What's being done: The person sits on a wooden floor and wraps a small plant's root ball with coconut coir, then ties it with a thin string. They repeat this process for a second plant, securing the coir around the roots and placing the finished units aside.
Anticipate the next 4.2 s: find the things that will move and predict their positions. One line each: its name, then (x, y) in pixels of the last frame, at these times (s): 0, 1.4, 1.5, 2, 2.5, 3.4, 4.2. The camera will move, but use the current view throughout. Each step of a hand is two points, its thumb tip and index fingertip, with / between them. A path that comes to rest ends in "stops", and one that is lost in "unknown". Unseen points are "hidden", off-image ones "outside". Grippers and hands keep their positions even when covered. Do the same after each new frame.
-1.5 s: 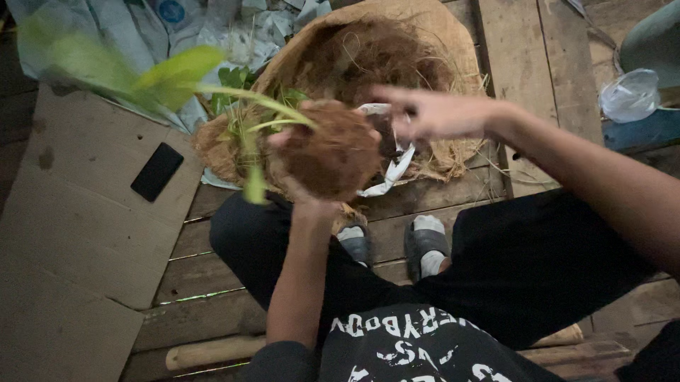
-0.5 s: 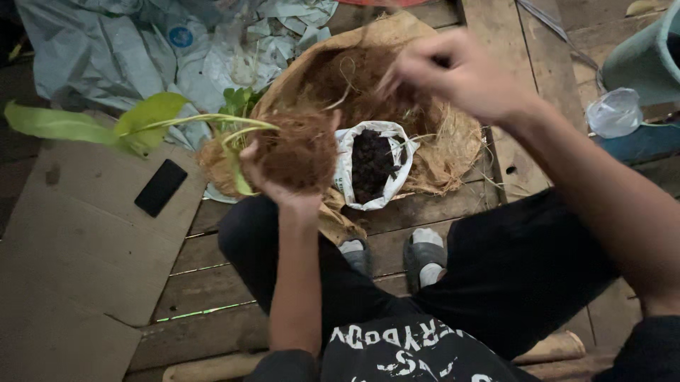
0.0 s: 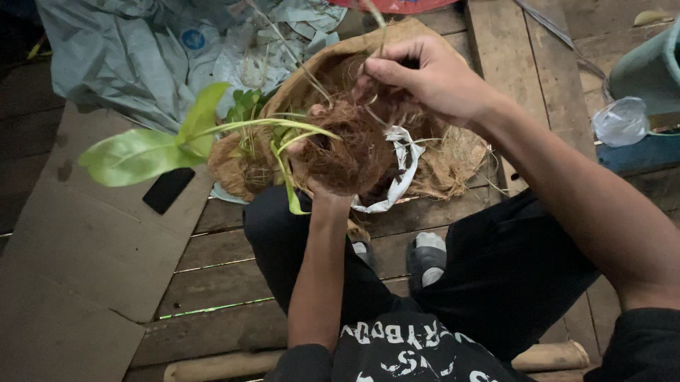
leafy plant with coir-wrapped root ball: (343, 150) (244, 188) (231, 194) (230, 178) (348, 156) (366, 158) (268, 173)
thin pale string: (313, 81) (342, 130) (325, 110) (403, 89) (380, 88) (336, 80) (361, 104)
left hand: (295, 139)/(320, 111) (195, 186)/(230, 146) (187, 199)/(216, 160) (173, 188)/(199, 149) (309, 141)/(332, 114) (332, 136)/(353, 118) (214, 175)/(239, 143)
right hand: (369, 73)/(363, 94) (404, 125)/(382, 95) (404, 135)/(395, 120) (498, 3)/(477, 29) (414, 36)/(387, 72) (384, 74)/(367, 80) (437, 108)/(433, 108)

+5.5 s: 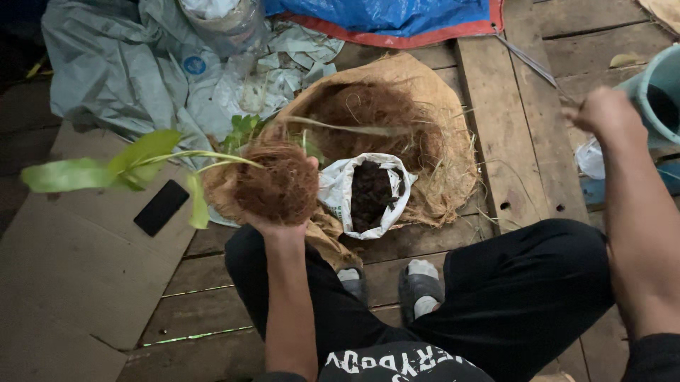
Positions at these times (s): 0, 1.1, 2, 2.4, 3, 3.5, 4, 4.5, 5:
leafy plant with coir-wrapped root ball: (276, 184) (328, 182) (404, 186) (414, 195) (395, 176) (336, 147) (335, 152) (311, 172) (346, 184)
thin pale string: (372, 131) (415, 163) (423, 127) (456, 131) (561, 98) (437, 111) (501, 113) (471, 114) (398, 156)
left hand: (225, 177)/(260, 143) (287, 164)/(314, 143) (382, 154)/(400, 148) (399, 162)/(422, 159) (371, 146)/(400, 138) (280, 124)/(337, 102) (296, 115)/(329, 99) (271, 146)/(293, 132) (303, 146)/(336, 143)
right hand: (555, 122)/(579, 114) (480, 133)/(485, 120) (437, 86)/(429, 118) (503, 41)/(479, 56) (636, 2)/outside (463, 102)/(449, 95) (494, 41)/(483, 19) (476, 36)/(463, 36) (392, 126)/(377, 101)

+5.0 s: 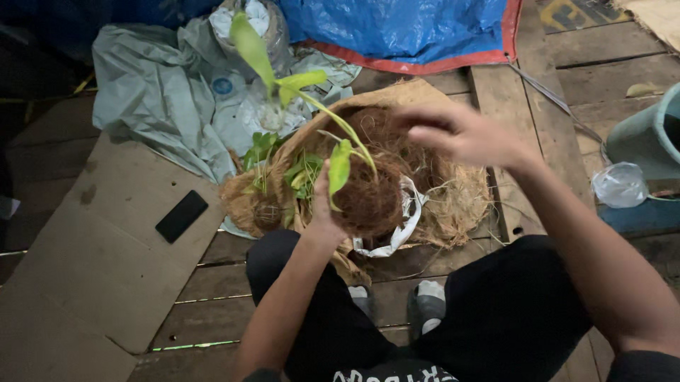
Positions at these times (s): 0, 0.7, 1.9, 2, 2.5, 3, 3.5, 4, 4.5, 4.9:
leafy plant with coir-wrapped root ball: (365, 195) (359, 193) (352, 196) (356, 195) (389, 202) (378, 177) (376, 146) (390, 127) (387, 151) (380, 158)
thin pale string: (416, 170) (407, 171) (429, 141) (439, 140) (415, 137) (394, 153) (367, 174) (390, 165) (393, 171) (395, 176)
left hand: (327, 158)/(358, 157) (320, 162)/(341, 156) (316, 161)/(351, 150) (314, 158)/(352, 149) (357, 162)/(384, 160) (348, 145)/(372, 139) (334, 136)/(343, 125) (362, 144)/(366, 117) (398, 188)/(368, 138) (384, 191)/(357, 139)
right hand: (412, 141)/(398, 119) (402, 167)/(402, 166) (496, 140)/(498, 137) (506, 138)/(509, 135) (428, 135)/(414, 132) (470, 43)/(456, 57) (391, 180)/(387, 172) (410, 160)/(420, 157) (407, 184)/(415, 174) (415, 172)/(415, 159)

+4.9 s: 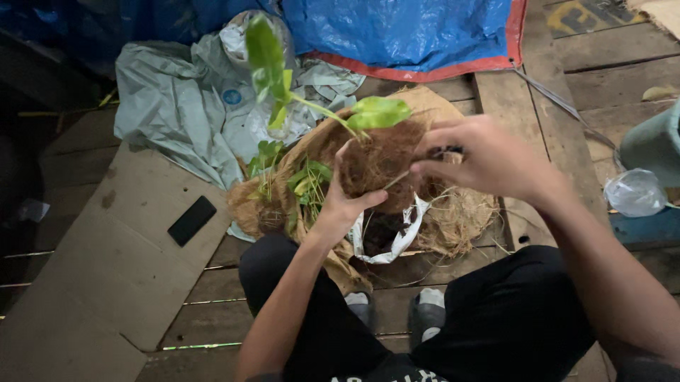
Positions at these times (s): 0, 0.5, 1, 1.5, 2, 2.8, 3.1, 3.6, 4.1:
leafy plant with coir-wrapped root ball: (381, 161) (373, 183) (351, 168) (356, 176) (365, 179) (379, 193) (382, 196) (398, 187) (397, 178)
thin pale string: (396, 179) (388, 183) (389, 160) (391, 169) (402, 173) (409, 190) (409, 183) (417, 186) (409, 174)
left hand: (385, 195)/(359, 143) (370, 205)/(357, 164) (352, 185)/(336, 161) (378, 197)/(334, 162) (384, 207)/(351, 163) (390, 224)/(375, 163) (391, 215)/(383, 170) (401, 214)/(394, 167) (401, 200)/(390, 157)
right hand: (414, 175)/(415, 162) (406, 157)/(408, 139) (403, 174)/(409, 141) (388, 154)/(386, 150) (393, 162)/(390, 154) (400, 174)/(400, 171) (402, 173)/(411, 160) (435, 159)/(433, 147) (406, 149)/(396, 147)

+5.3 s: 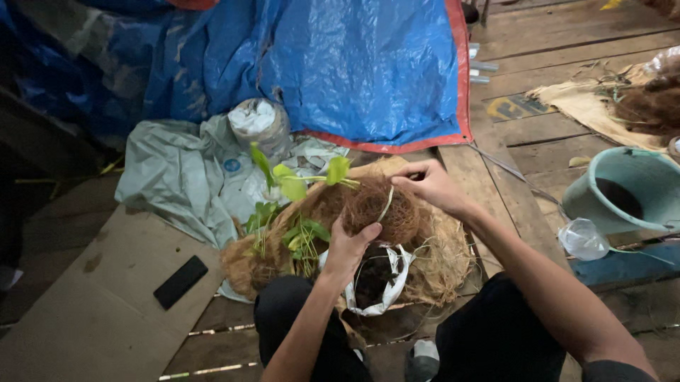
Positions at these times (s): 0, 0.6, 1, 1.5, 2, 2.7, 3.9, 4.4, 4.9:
leafy plant with coir-wrapped root ball: (379, 210) (366, 211) (358, 209) (360, 211) (383, 240) (375, 224) (350, 200) (359, 202) (373, 203)
thin pale string: (387, 204) (368, 202) (361, 199) (368, 205) (397, 233) (379, 225) (360, 190) (377, 190) hidden
left hand: (377, 226)/(367, 199) (363, 224)/(351, 201) (356, 219)/(346, 203) (363, 225)/(334, 204) (383, 258)/(373, 215) (367, 242)/(361, 213) (363, 209)/(336, 190) (390, 214)/(339, 188) (357, 218)/(328, 155)
right hand: (395, 182)/(391, 184) (382, 221)/(372, 208) (383, 233)/(380, 232) (388, 237)/(389, 228) (405, 205)/(404, 199) (383, 219)/(378, 206) (406, 176)/(386, 199) (388, 197)/(396, 213) (398, 175)/(381, 197)

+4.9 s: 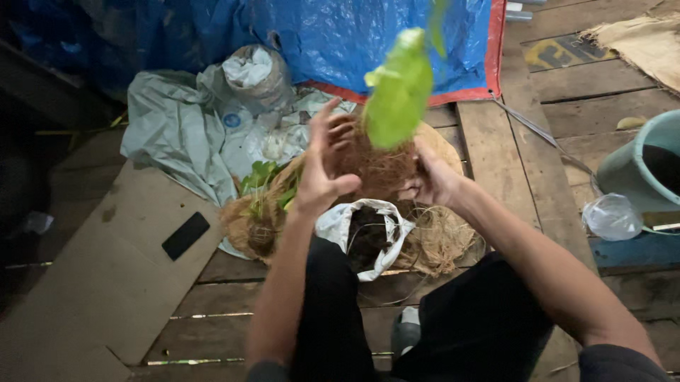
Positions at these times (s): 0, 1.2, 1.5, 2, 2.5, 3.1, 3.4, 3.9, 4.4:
leafy plant with coir-wrapped root ball: (385, 164) (364, 183) (361, 182) (375, 176) (358, 158) (360, 144) (363, 127) (368, 104) (362, 112)
thin pale string: hidden hidden hidden hidden hidden hidden (381, 123) (386, 96) (379, 99)
left hand: (355, 181)/(332, 108) (358, 191)/(360, 163) (359, 192)/(361, 162) (373, 189)/(364, 157) (369, 167)/(360, 143) (377, 150)/(364, 130) (379, 134)/(368, 116) (381, 103)/(371, 91) (369, 111)/(358, 94)
right hand: (414, 134)/(394, 158) (388, 154)/(389, 151) (386, 146)/(395, 157) (387, 158)/(390, 138) (369, 147)/(378, 145) (381, 143)/(386, 132) (383, 132)/(383, 115) (390, 122)/(394, 111) (382, 127)/(386, 116)

